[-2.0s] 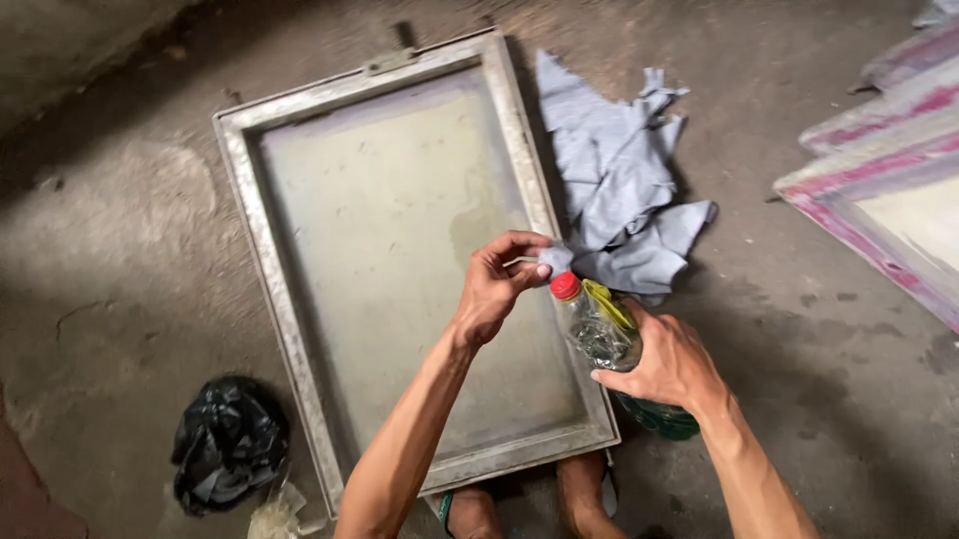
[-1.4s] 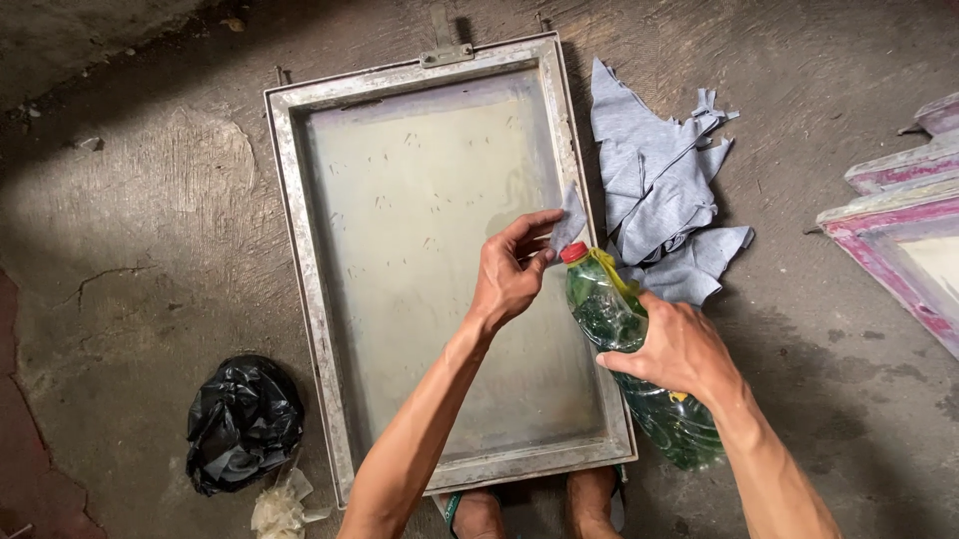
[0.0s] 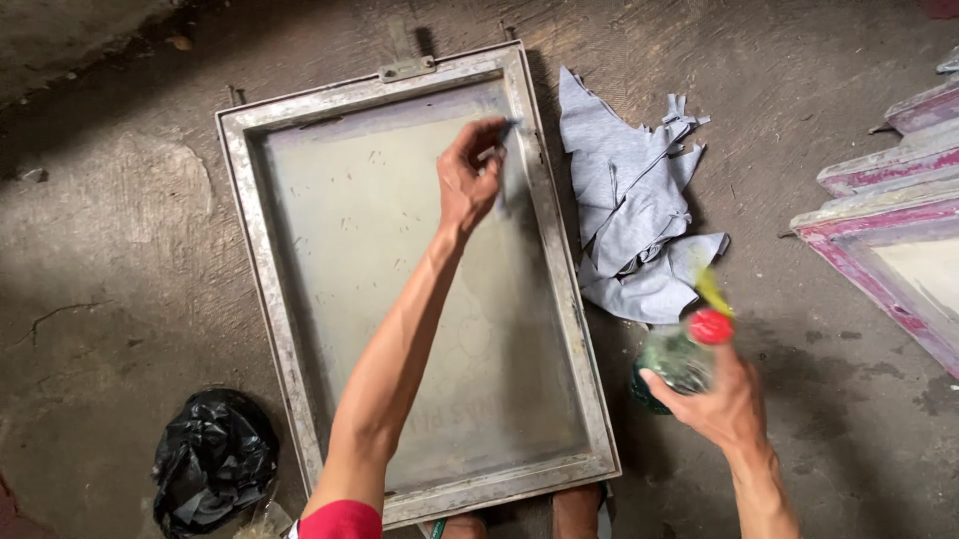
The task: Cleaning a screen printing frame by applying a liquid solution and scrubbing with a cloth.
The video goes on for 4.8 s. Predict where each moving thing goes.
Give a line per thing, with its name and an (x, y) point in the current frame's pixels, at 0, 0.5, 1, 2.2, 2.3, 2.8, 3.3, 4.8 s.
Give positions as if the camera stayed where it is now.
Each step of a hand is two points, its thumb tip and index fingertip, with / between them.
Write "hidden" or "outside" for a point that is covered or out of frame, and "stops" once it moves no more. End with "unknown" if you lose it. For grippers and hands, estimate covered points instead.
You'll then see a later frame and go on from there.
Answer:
plastic bottle of green liquid with red cap: (677, 362) (766, 425) (770, 434) (760, 419) stops
small grey-blue cloth scrap: (502, 138) (523, 173) (509, 170) (505, 170) (504, 168) (507, 194) stops
left hand: (497, 150)/(504, 119) (489, 235)/(508, 214) (503, 236)/(518, 186) (506, 202)/(518, 183) (503, 199)/(515, 175) (452, 207)/(453, 189) (265, 281)/(243, 282) (269, 280)/(231, 278)
right hand: (649, 378)/(687, 335) (720, 416)/(802, 395) (733, 426)/(791, 438) (520, 217)/(505, 212) (518, 218)/(500, 212) (512, 186)/(506, 178) (520, 201)/(507, 203) (512, 184)/(500, 185)

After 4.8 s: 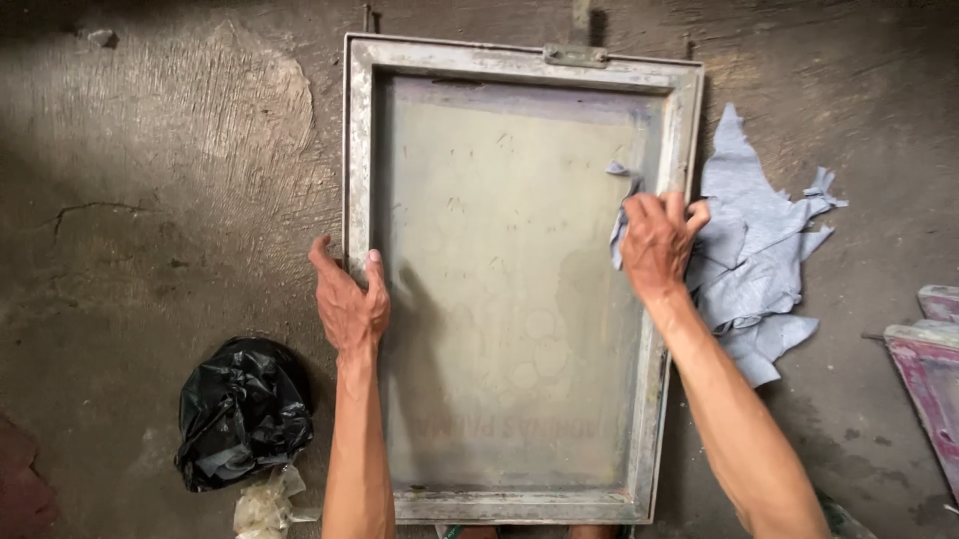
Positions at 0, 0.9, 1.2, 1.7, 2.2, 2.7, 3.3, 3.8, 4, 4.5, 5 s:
small grey-blue cloth scrap: (625, 222) (627, 252) (636, 195) (630, 251) (628, 281) (612, 348) (621, 300) (631, 265) (633, 244) (628, 301) (626, 325)
left hand: (369, 252)/(326, 237) (375, 263)/(326, 243) (376, 262)/(327, 240) (376, 265)/(326, 243) (376, 269)/(326, 246) (377, 272)/(327, 249) stops
right hand: (638, 216)/(627, 215) (639, 248)/(628, 241) (644, 177)/(639, 186) (646, 250)/(636, 249) (641, 282)/(632, 284) (629, 329)/(623, 331) (632, 282)/(625, 279) (647, 256)/(637, 259) (646, 227)/(641, 234) (651, 286)/(638, 292) (645, 309)/(634, 312)

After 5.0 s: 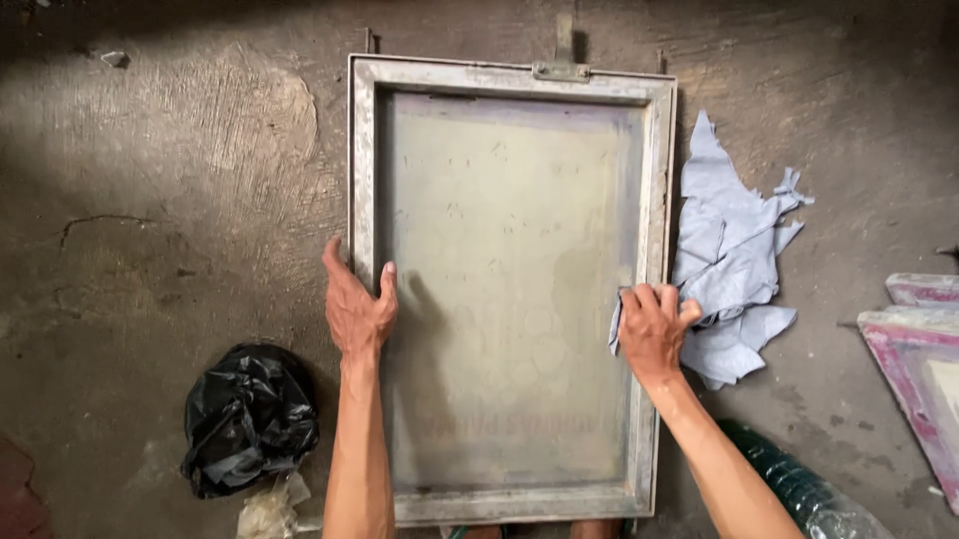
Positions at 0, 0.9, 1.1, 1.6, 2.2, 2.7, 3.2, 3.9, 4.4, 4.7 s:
small grey-blue cloth scrap: (619, 317) (635, 196) (633, 212) (627, 176) (617, 178) (610, 215) (612, 209) (605, 243) (595, 295) (591, 328)
right hand: (636, 302)/(626, 305) (637, 167)/(640, 181) (636, 197)/(644, 209) (636, 160)/(640, 164) (625, 152)/(624, 160) (630, 197)/(621, 197) (628, 189)/(621, 191) (628, 231)/(619, 232) (608, 289)/(614, 290) (607, 320)/(611, 323)

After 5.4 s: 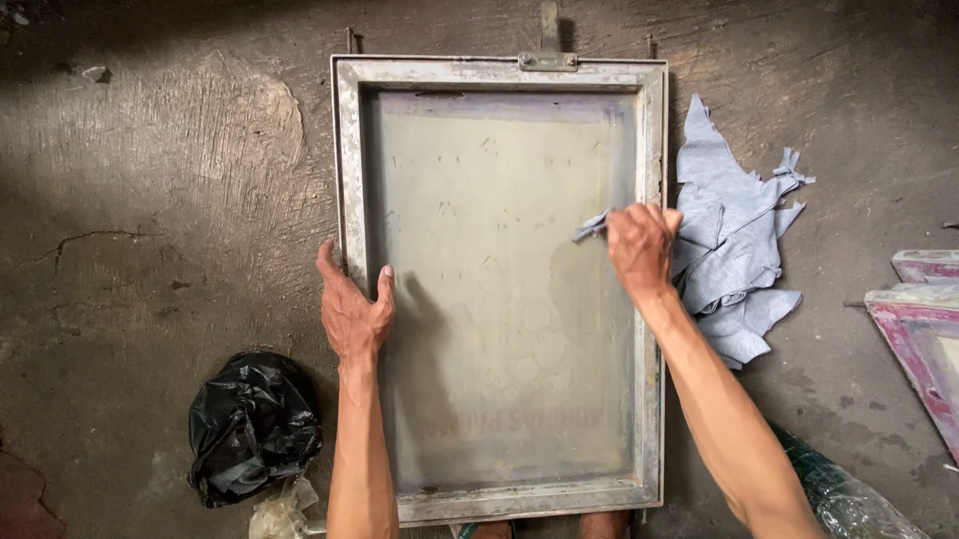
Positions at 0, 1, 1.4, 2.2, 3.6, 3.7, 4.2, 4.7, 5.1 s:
small grey-blue cloth scrap: (598, 225) (598, 221) (600, 296) (600, 365) (608, 357) (608, 299) (610, 323) (612, 396) (613, 405)
right hand: (612, 222)/(611, 229) (651, 226)/(643, 238) (606, 307)/(619, 313) (614, 354)/(628, 361) (632, 357)/(627, 362) (633, 312)/(629, 319) (629, 332)/(625, 340) (632, 405)/(629, 406) (632, 415)/(625, 415)

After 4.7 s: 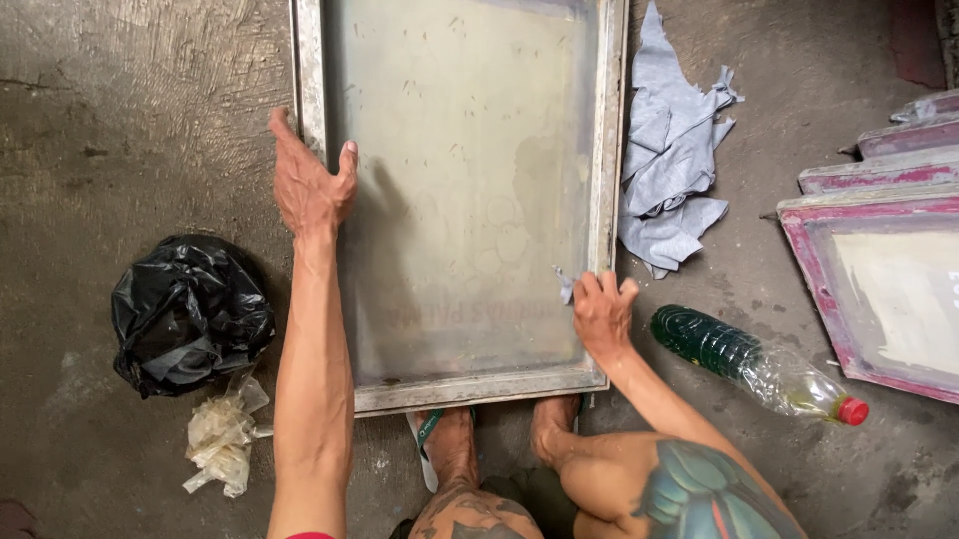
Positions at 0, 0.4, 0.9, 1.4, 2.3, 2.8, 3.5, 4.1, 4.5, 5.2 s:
small grey-blue cloth scrap: (568, 287) (569, 294) (570, 188) (564, 176) (569, 52) (573, 92) (568, 52) (579, 80) (581, 61) (577, 51)
left hand: (347, 142)/(278, 107) (350, 145)/(284, 108) (348, 137)/(281, 99) (349, 136)/(280, 96) (357, 128)/(287, 96) stops
right hand: (586, 294)/(583, 294) (586, 302)/(580, 302) (581, 179)/(579, 188) (574, 163)/(574, 172) (582, 51)/(579, 57) (582, 87)/(581, 98) (582, 49)/(581, 59) (581, 66)/(578, 71) (588, 62)/(582, 68) (588, 54)/(579, 58)

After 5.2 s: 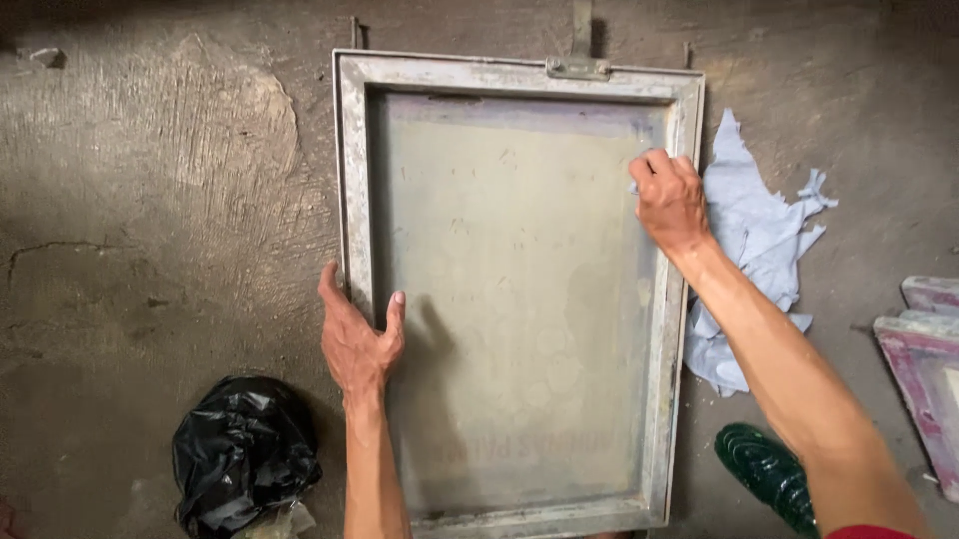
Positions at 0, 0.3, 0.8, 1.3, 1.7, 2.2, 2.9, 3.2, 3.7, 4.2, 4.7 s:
small grey-blue cloth scrap: (635, 183) (637, 190) (625, 221) (633, 181) (632, 179) (622, 220) (628, 202) (633, 206) (632, 216) (623, 189) (606, 366)
left hand: (401, 299)/(332, 269) (402, 300)/(333, 269) (399, 300)/(331, 269) (402, 300)/(334, 269) (402, 302)/(334, 272) (400, 304)/(333, 273) (403, 301)/(339, 270) (404, 297)/(343, 269) (402, 302)/(343, 273) (398, 305)/(343, 281) (380, 322)/(332, 291)
right hand: (648, 187)/(638, 191) (652, 189)/(644, 194) (648, 207)/(643, 214) (651, 179)/(650, 188) (651, 167)/(650, 175) (644, 226)/(635, 225) (647, 201)/(634, 205) (642, 219)/(631, 221) (627, 228)/(639, 227) (645, 191)/(632, 180) (616, 370)/(611, 369)

